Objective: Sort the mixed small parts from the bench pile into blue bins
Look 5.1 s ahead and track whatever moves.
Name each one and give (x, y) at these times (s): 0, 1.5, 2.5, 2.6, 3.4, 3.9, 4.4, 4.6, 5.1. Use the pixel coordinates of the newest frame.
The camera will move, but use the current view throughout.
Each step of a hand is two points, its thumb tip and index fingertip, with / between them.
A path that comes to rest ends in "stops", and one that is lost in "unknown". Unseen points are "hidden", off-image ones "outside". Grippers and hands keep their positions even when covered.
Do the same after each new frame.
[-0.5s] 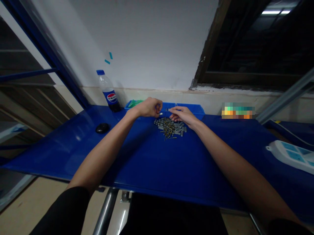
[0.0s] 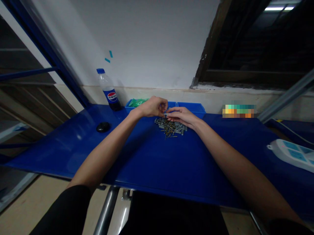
left hand: (164, 117)/(165, 112) (159, 117)/(161, 115) (154, 122)/(159, 120) (154, 121)/(158, 120) (163, 120)/(164, 114) (159, 126)/(161, 120) (159, 125)/(163, 120) (158, 124)/(162, 120) (161, 121)/(165, 120)
right hand: (167, 115)/(167, 113) (169, 113)/(169, 112) (172, 109)/(171, 106) (172, 110)/(171, 107) (169, 114)/(169, 112) (170, 110)/(170, 107) (170, 112)/(170, 108) stops

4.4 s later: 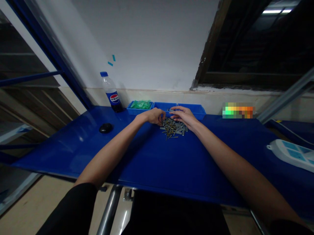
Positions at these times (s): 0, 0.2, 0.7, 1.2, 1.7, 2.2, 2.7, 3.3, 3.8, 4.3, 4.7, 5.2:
small gray wall plug: hidden hidden hidden hidden hidden (161, 123) (165, 114) hidden hidden hidden hidden hidden
small gray wall plug: hidden hidden hidden hidden hidden hidden hidden hidden hidden (167, 116) (167, 117) (169, 108)
left hand: (160, 126)/(164, 121) (159, 125)/(163, 121) (162, 122)/(166, 121) (163, 121)/(167, 121) (158, 124)/(162, 123) (157, 126)/(161, 123) (164, 117)/(163, 112) (159, 121)/(162, 120) (160, 122)/(164, 119) (168, 118)/(166, 114) (166, 121)/(166, 116) (159, 130)/(161, 128)
right hand: (171, 113)/(170, 109) (171, 114)/(170, 110) (170, 114)/(169, 111) (170, 114)/(169, 112) (171, 114)/(170, 111) (171, 114)/(170, 112) (170, 114)/(169, 114) (172, 111)/(172, 107) (172, 111)/(171, 109) (168, 116)/(168, 115) (169, 117)/(168, 116) (172, 111)/(172, 107)

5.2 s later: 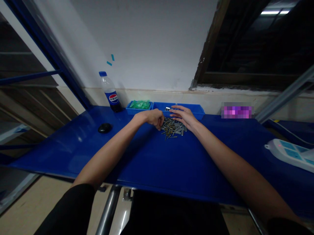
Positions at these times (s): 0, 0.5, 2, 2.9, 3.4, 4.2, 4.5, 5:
left hand: (158, 130)/(161, 128) (160, 123)/(162, 121) (159, 121)/(162, 121) (165, 119)/(166, 117) (160, 121)/(164, 120) (166, 116)/(167, 112) (167, 116)/(166, 112) (161, 120)/(165, 120)
right hand: (171, 111)/(171, 107) (169, 114)/(169, 114) (173, 110)/(172, 108) (170, 116)/(170, 115) (171, 111)/(171, 108) (168, 115)/(169, 115) (169, 116)/(169, 115) (172, 111)/(172, 104)

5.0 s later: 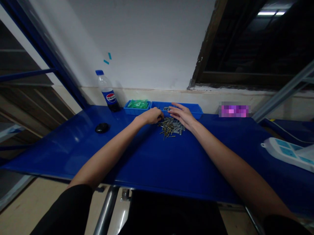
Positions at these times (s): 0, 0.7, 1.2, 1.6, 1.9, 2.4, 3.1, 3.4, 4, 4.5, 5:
left hand: (160, 119)/(163, 120) (159, 117)/(165, 113) (167, 114)/(167, 111) (163, 119)/(167, 119) (165, 119)/(171, 120) (164, 121)/(170, 119) (165, 115)/(169, 112) (170, 116)/(170, 110) (165, 120)/(169, 120) (162, 120)/(168, 118) (169, 113)/(171, 110)
right hand: (170, 111)/(170, 104) (170, 112)/(169, 109) (169, 113)/(169, 112) (175, 107)/(174, 106) (183, 119)/(180, 117) (180, 121)/(177, 117) (178, 120)/(175, 117) (172, 116)/(171, 115) (173, 109)/(172, 105) (172, 109)/(172, 107) (170, 113)/(170, 113)

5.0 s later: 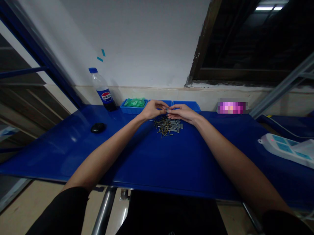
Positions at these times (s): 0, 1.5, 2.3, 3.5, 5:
left hand: (166, 112)/(168, 109) (162, 119)/(167, 120) (164, 117)/(167, 118) (160, 104)/(160, 104) (164, 107)/(165, 105)
right hand: (168, 111)/(167, 111) (184, 121)/(179, 119) (185, 124)/(183, 122) (174, 119)/(168, 118) (173, 121)/(166, 121)

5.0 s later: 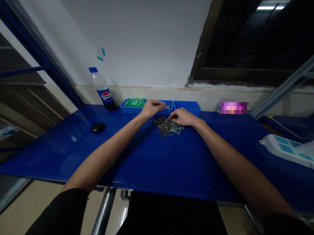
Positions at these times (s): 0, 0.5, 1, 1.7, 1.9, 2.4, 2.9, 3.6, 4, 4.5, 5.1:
small gray wall plug: hidden hidden hidden hidden hidden (174, 120) (170, 114) (170, 112) hidden hidden hidden
small gray wall plug: hidden hidden hidden hidden hidden hidden hidden hidden hidden (177, 119) (171, 109)
left hand: (165, 107)/(166, 105) (165, 107)/(167, 106) (166, 108)/(167, 108) (164, 106)/(164, 103) (166, 108)/(168, 107) (167, 110)/(169, 110) (170, 112)/(171, 111) (167, 114)/(168, 111) (165, 107)/(166, 105) (168, 110)/(169, 109) (169, 110)/(170, 107)
right hand: (173, 121)/(167, 121) (172, 121)/(168, 121) (171, 117)/(168, 116) (177, 121)/(176, 117) (178, 121)/(176, 119) (178, 122)/(174, 119) (170, 116)/(173, 112) (172, 114)/(171, 112) (179, 123)/(180, 122) (178, 121)/(176, 119) (172, 110)/(174, 107)

